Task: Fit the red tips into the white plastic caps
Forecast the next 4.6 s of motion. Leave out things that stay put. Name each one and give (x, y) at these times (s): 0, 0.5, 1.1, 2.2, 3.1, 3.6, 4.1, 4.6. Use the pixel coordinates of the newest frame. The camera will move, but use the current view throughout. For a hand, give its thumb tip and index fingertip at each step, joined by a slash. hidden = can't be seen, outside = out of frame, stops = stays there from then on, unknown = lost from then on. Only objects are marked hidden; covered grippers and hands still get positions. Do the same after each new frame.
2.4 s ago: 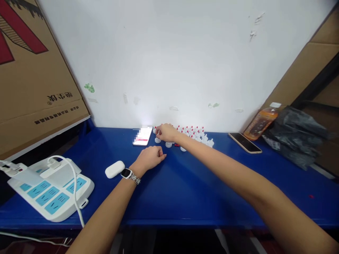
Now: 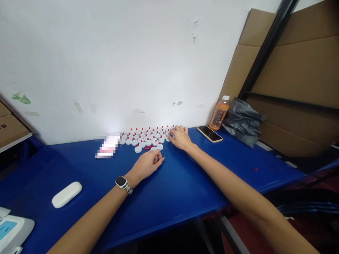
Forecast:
white plastic nozzle cap: (154, 149) (148, 152) (139, 158) (143, 159) (145, 161) (145, 161) (136, 146) (122, 146)
small red tip: hidden hidden hidden hidden (143, 155) (138, 147) (134, 140) (118, 141)
left hand: (164, 159)/(161, 161) (153, 153)/(153, 151) (141, 160)/(142, 159) (145, 162)/(146, 162) (147, 163)/(145, 165) (149, 163)/(148, 154) (144, 167)/(136, 173) (144, 166)/(136, 173)
right hand: (168, 136)/(169, 135) (152, 150)/(151, 153) (148, 147)/(148, 150) (148, 146)/(150, 147) (141, 154)/(143, 155) (140, 156)/(145, 158) (134, 143)/(135, 144) (118, 143)/(118, 142)

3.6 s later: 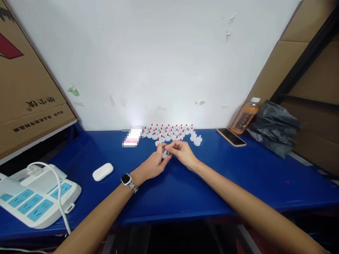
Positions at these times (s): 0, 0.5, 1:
white plastic nozzle cap: (165, 154) (156, 139) (142, 138)
small red tip: (162, 140) (158, 133) (142, 133)
left hand: (171, 155)/(170, 147) (165, 159)/(157, 163) (165, 158)/(157, 163)
right hand: (165, 148)/(168, 150) (158, 136)/(159, 136) (142, 134)/(142, 133)

